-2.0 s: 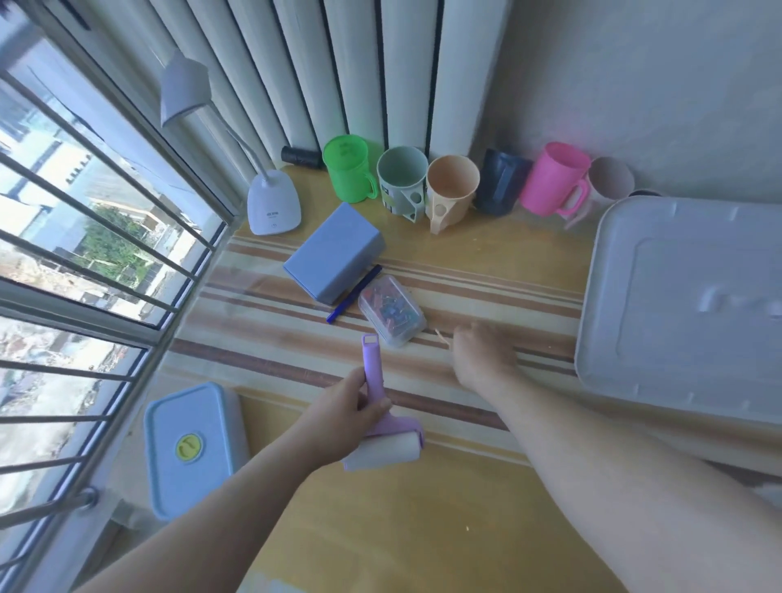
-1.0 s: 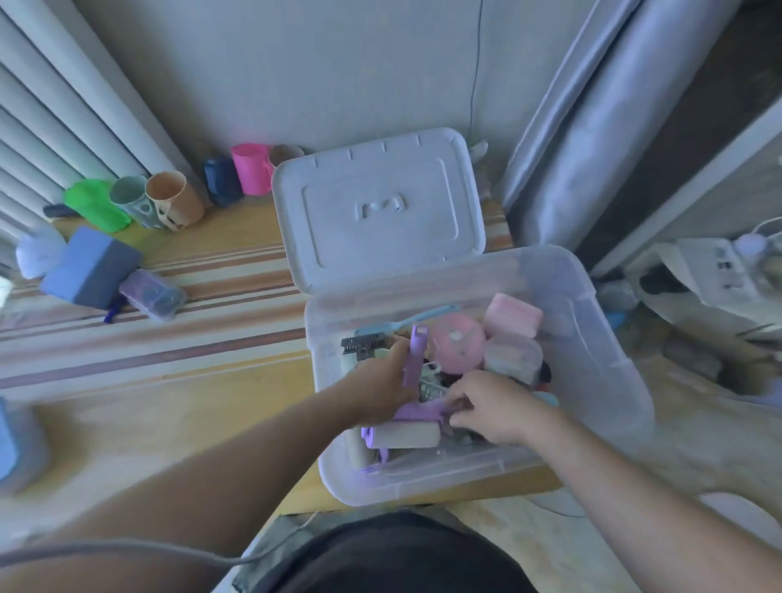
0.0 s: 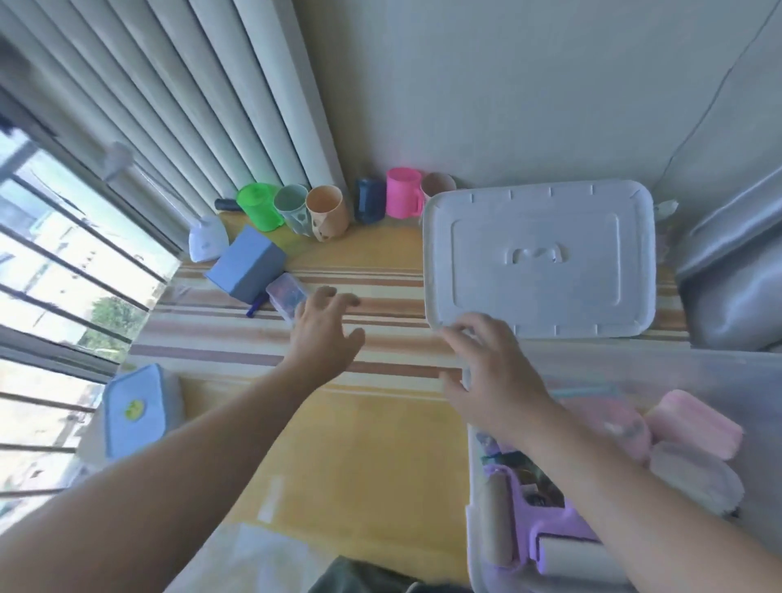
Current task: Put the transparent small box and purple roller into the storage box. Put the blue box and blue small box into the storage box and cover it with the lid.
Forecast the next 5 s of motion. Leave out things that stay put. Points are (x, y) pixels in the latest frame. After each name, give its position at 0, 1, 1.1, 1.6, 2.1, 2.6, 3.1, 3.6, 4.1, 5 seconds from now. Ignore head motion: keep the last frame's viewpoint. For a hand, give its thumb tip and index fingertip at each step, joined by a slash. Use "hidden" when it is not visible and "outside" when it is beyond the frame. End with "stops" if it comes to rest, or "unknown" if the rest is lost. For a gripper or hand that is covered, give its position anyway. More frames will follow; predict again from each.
small transparent box of clips: (286, 296) (300, 298) (314, 316) (350, 334) (402, 329) (630, 469) (615, 469) hidden hidden hidden
dark blue pen: (257, 304) (273, 305) (281, 313) (310, 354) (343, 314) (574, 423) (558, 459) (531, 460) stops
plain blue box: (246, 264) (246, 264) (246, 264) (246, 264) (246, 264) (246, 264) (246, 264) (246, 264) (251, 259) (323, 426)
left hand: (358, 332)/(357, 304) (273, 335)/(275, 332) (281, 340)/(281, 323) (309, 384)/(310, 329) (342, 342)/(349, 329) (538, 445)/(545, 438) (522, 473)/(515, 466) (375, 321)/(385, 301) (248, 292)/(222, 250) (306, 443)/(305, 376)
right hand: (448, 375)/(440, 337) (298, 299)/(302, 290) (320, 303)/(310, 312) (354, 362)/(364, 310) (399, 370)/(417, 302) (680, 520)/(658, 439) (624, 500)/(633, 431) (450, 373)/(440, 341) (293, 301)/(292, 274) (325, 441)/(317, 380)

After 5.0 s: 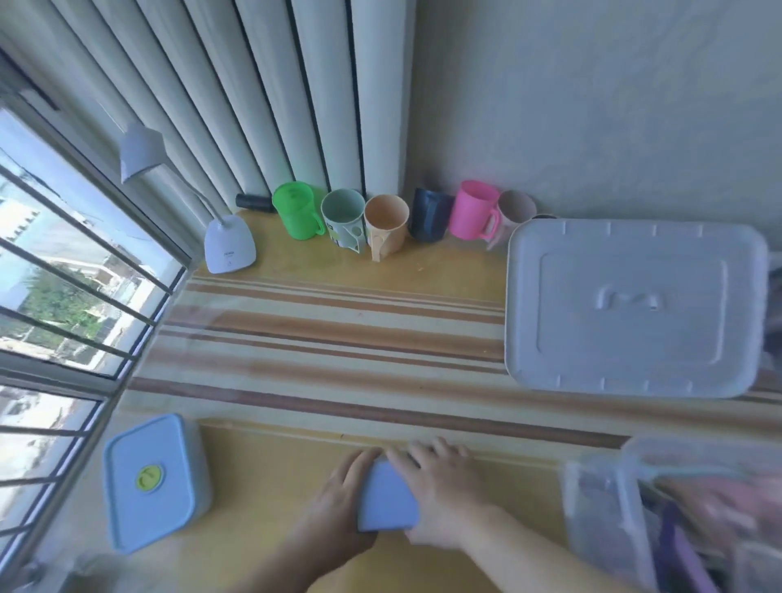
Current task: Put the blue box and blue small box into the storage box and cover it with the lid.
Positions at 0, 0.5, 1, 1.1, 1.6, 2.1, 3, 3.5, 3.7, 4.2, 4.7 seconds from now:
plain blue box: (387, 495) (629, 403) outside outside (655, 497) (630, 494) stops
light blue lidded container with yellow valve: (154, 479) (154, 479) (154, 479) (154, 479) (154, 479) (154, 479) (150, 479) (214, 442) (211, 435) (265, 424) (781, 479)
left hand: (382, 530)/(381, 445) (710, 579)/(658, 425) outside outside (685, 579)/(728, 498) outside/(693, 500) (119, 531)/(99, 469) (177, 508)/(152, 504) (174, 504)/(152, 417) (221, 474)/(204, 391) (725, 556)/(749, 447)
right hand: (406, 529)/(388, 445) (719, 573)/(685, 409) outside outside (741, 592)/(754, 491) outside/(728, 514) (241, 534)/(243, 461) (242, 502)/(217, 424) (248, 490)/(224, 413) (292, 492)/(278, 398) outside

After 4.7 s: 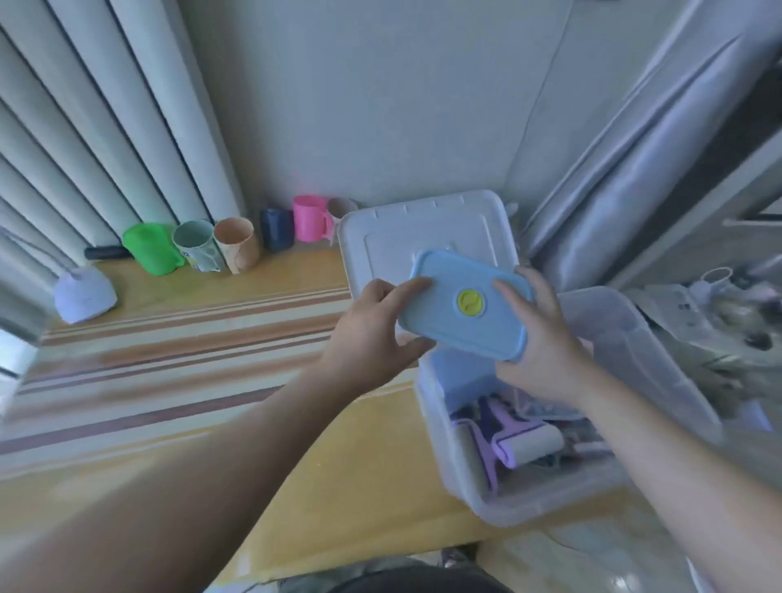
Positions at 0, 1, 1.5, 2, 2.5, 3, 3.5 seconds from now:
light blue lidded container with yellow valve: (469, 303) (576, 343) (572, 345) (572, 345) (572, 345) (572, 345) hidden
large storage box lid with handle: (428, 238) (428, 238) (428, 238) (420, 265) (441, 265) (505, 277) (513, 358)
left hand: (431, 341)/(424, 279) (570, 373)/(556, 337) (472, 287)/(470, 276) (396, 294)/(369, 280) (393, 294)/(402, 279) (454, 300)/(473, 278) (423, 389)/(460, 360)
right hand: (500, 365)/(496, 285) (597, 381)/(578, 329) (589, 276)/(579, 273) (504, 282)/(503, 264) (518, 261)/(521, 245) (674, 247)/(660, 256) (689, 359)/(678, 350)

